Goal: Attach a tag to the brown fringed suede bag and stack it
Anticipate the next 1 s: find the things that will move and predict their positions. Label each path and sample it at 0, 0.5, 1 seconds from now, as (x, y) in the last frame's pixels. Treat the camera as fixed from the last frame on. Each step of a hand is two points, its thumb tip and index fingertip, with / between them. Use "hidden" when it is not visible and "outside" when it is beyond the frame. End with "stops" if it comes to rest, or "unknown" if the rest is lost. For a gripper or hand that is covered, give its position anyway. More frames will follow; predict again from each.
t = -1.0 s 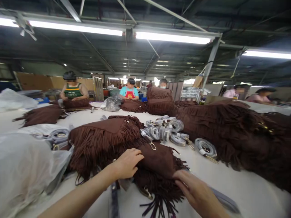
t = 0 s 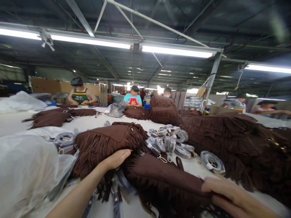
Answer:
brown fringed suede bag: (169, 185) (229, 188) (225, 178)
left hand: (131, 151)/(134, 152) (165, 189)/(161, 152) (155, 160)/(152, 157)
right hand: (207, 194)/(202, 195) (270, 166)/(249, 162) (237, 136)/(225, 140)

